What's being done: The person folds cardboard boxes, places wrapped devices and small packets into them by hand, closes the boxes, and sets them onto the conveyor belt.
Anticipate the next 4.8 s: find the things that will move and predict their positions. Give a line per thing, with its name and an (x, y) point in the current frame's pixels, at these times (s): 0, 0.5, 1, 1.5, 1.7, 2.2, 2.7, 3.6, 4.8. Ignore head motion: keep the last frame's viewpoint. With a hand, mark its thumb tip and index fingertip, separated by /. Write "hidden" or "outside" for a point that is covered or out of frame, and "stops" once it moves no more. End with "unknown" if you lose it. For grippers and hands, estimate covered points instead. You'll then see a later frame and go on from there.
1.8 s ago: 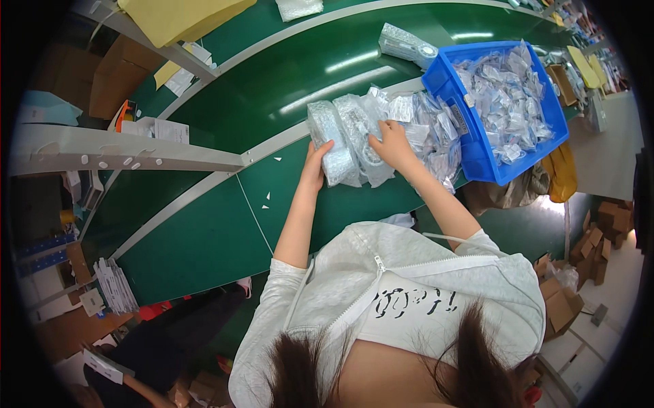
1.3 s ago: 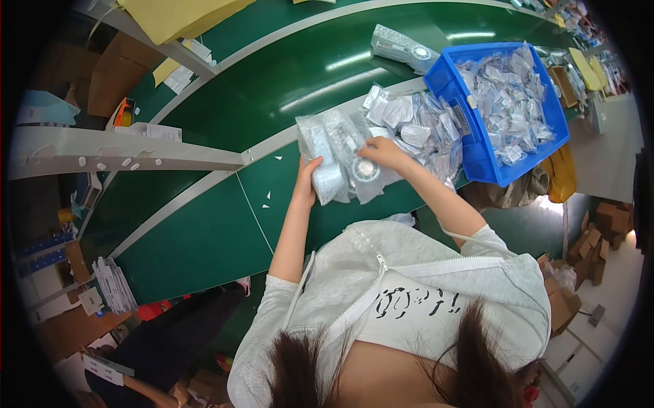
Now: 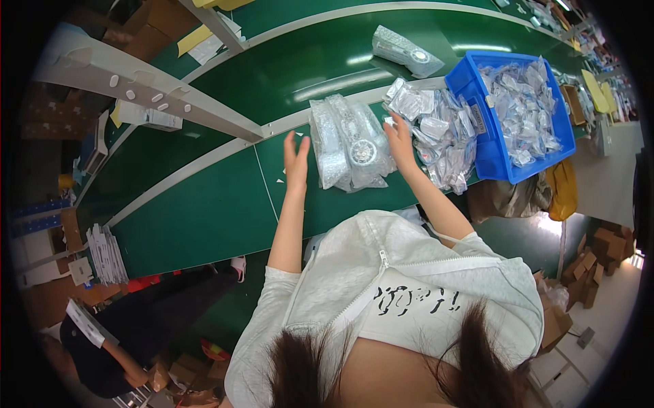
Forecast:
bubble-wrapped handheld fan: (406, 52) (406, 52) (406, 52) (366, 54) (353, 51) (344, 85) (214, 211) (255, 243) (251, 145)
white cardboard box: hidden (186, 220) (186, 220) (186, 220) (186, 220) (186, 220) (208, 202) (278, 189) (255, 149)
small plastic accessory packet: hidden hidden hidden hidden hidden hidden hidden (382, 108) (396, 104)
left hand: (306, 143)/(296, 134) (301, 208)/(287, 195) (300, 209)/(284, 196) (302, 210)/(286, 197) (303, 210)/(287, 197) (275, 202)/(259, 191) (212, 223)/(191, 203) (271, 181)/(249, 138) (280, 165)/(240, 170)
right hand: (386, 129)/(390, 116) (405, 189)/(401, 177) (412, 130)/(408, 116) (363, 68)/(360, 47) (356, 68)/(350, 41) (422, 71)/(426, 51) (363, 121)/(340, 104) (334, 176)/(318, 155) (403, 111)/(395, 96)

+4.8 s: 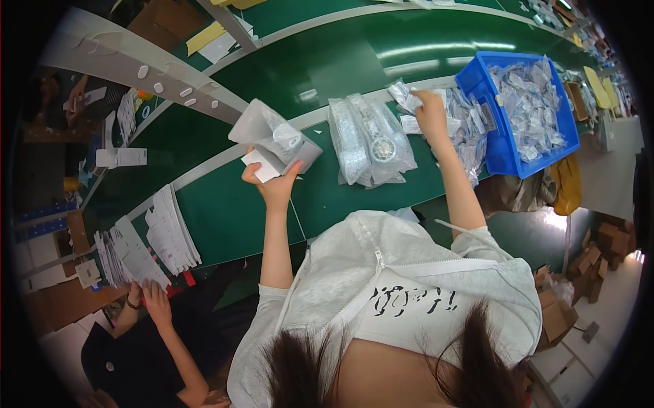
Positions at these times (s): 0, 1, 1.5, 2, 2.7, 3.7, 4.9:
bubble-wrapped handheld fan: (285, 141) (280, 159) (282, 157) (280, 155) (289, 155) (169, 123) hidden
white cardboard box: (278, 146) (276, 158) (276, 157) (274, 156) (286, 155) (173, 121) (173, 79)
small plastic accessory packet: (411, 102) (284, 172) (294, 160) (286, 166) hidden hidden hidden
left hand: (302, 162)/(263, 167) (276, 168)/(272, 166) (289, 169)/(290, 160) (295, 185)/(261, 163) (301, 176)/(271, 154) (187, 124)/(163, 129) (182, 85)/(162, 91)
right hand: (417, 109)/(409, 95) (297, 177)/(296, 172) (304, 176)/(298, 172) (299, 178)/(299, 176) (272, 226)/(593, 246) (170, 82)/outside (218, 117)/(231, 63)

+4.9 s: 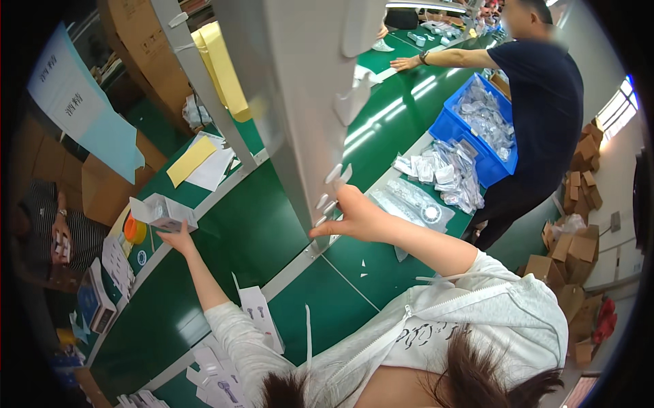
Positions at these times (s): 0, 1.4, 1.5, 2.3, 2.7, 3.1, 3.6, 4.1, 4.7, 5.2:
white cardboard box: (261, 319) (411, 287) (412, 285) (425, 243) (395, 248) (400, 243) (400, 238) (394, 237) (397, 262) (389, 255)
bubble-wrapped handheld fan: (417, 204) (417, 204) (417, 204) (417, 204) (417, 204) (417, 204) (419, 208) (437, 179) (406, 211) (381, 206)
left hand: (181, 218)/(159, 227) (381, 287)/(347, 258) (382, 285)/(347, 256) (396, 265)/(369, 242) (374, 264)/(348, 250) (380, 259)/(357, 243) (385, 259)/(365, 243) (384, 255)/(363, 245) (384, 243)/(367, 239) (380, 238)/(359, 240)
right hand: (317, 235)/(305, 175) (387, 269)/(374, 229) (387, 268)/(373, 231) (410, 256)/(390, 222) (411, 208)/(407, 194) (400, 203)/(404, 197) (408, 193)/(408, 194) (433, 162)/(414, 167) (395, 178)/(371, 174) (368, 175)/(369, 160)

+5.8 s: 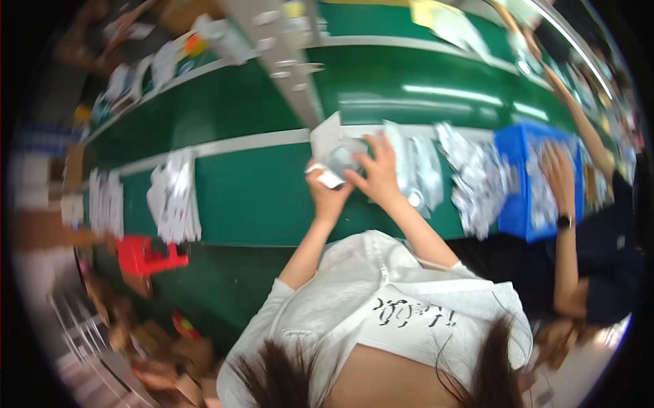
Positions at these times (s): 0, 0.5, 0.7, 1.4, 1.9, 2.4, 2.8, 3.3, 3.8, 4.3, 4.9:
white cardboard box: (332, 156) (345, 162) (348, 160) (350, 157) (343, 155) (345, 150) (322, 183) (248, 145) (203, 91) (185, 51) (192, 56)
bubble-wrapped handheld fan: (345, 160) (357, 160) (363, 158) (367, 155) (358, 154) (347, 152) (317, 181) (242, 145) (198, 86) (186, 48) hidden
small plastic accessory packet: (458, 153) (459, 150) (458, 155) (356, 170) (343, 168) (343, 162) hidden hidden hidden hidden hidden
left hand: (350, 182)/(319, 172) (348, 189)/(322, 170) (351, 185)/(331, 162) (333, 161)/(327, 163) (333, 162)/(326, 163) (345, 172)/(332, 155) (338, 208)/(302, 175) (270, 171)/(233, 150) (227, 103)/(194, 96) (208, 54)/(180, 57) (242, 170)/(234, 156)
right hand: (354, 167)/(361, 152) (456, 151)/(467, 142) (457, 153)/(463, 149) (360, 170)/(355, 167) (347, 183)/(346, 174) (349, 180)/(348, 176) (330, 205)/(321, 200) (316, 199)/(301, 187) (328, 208)/(312, 190) (341, 218)/(323, 193) (342, 216)/(324, 186)

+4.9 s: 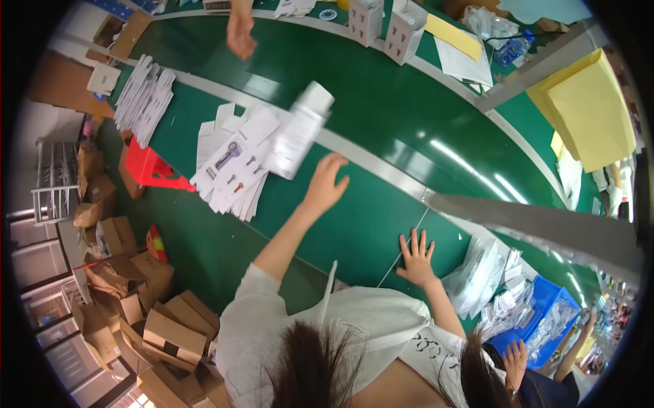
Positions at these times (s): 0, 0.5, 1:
white cardboard box: (297, 135) (341, 139) (419, 277)
left hand: (344, 178)/(345, 159) (330, 166)/(319, 131) (376, 295)/(400, 251)
right hand: (398, 270)/(402, 238) (398, 260)/(401, 232) (409, 298)/(436, 256)

